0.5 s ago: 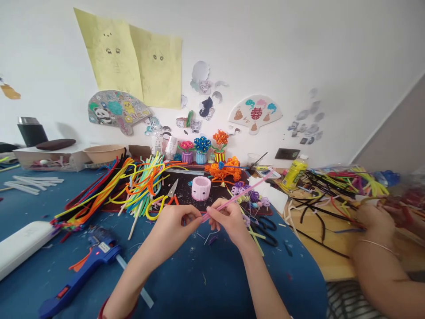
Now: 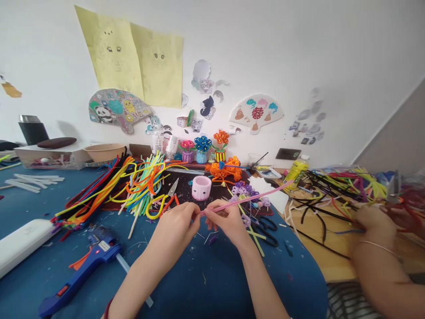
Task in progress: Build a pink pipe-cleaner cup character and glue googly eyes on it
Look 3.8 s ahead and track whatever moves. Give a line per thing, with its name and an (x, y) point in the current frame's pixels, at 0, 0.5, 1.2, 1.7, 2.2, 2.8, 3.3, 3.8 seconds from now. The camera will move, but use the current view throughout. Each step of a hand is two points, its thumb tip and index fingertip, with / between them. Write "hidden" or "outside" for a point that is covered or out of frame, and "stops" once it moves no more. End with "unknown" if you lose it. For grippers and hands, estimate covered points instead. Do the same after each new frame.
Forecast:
pink pipe cleaners: (246, 199) (250, 203) (262, 229) (264, 238) (265, 241) (251, 212) (241, 206) (231, 198)
left hand: (198, 216)/(199, 220) (205, 213)/(202, 217) (205, 207)/(203, 210) (204, 207)/(202, 210) (201, 208)/(199, 210) (204, 208)/(201, 208) (199, 198)/(197, 202) (199, 194)/(195, 193)
right hand: (205, 210)/(207, 214) (207, 209)/(207, 211) (205, 210)/(203, 210) (206, 211)/(202, 211) (205, 213)/(201, 213) (211, 205)/(209, 208) (209, 201)/(208, 201) (206, 192)/(205, 194)

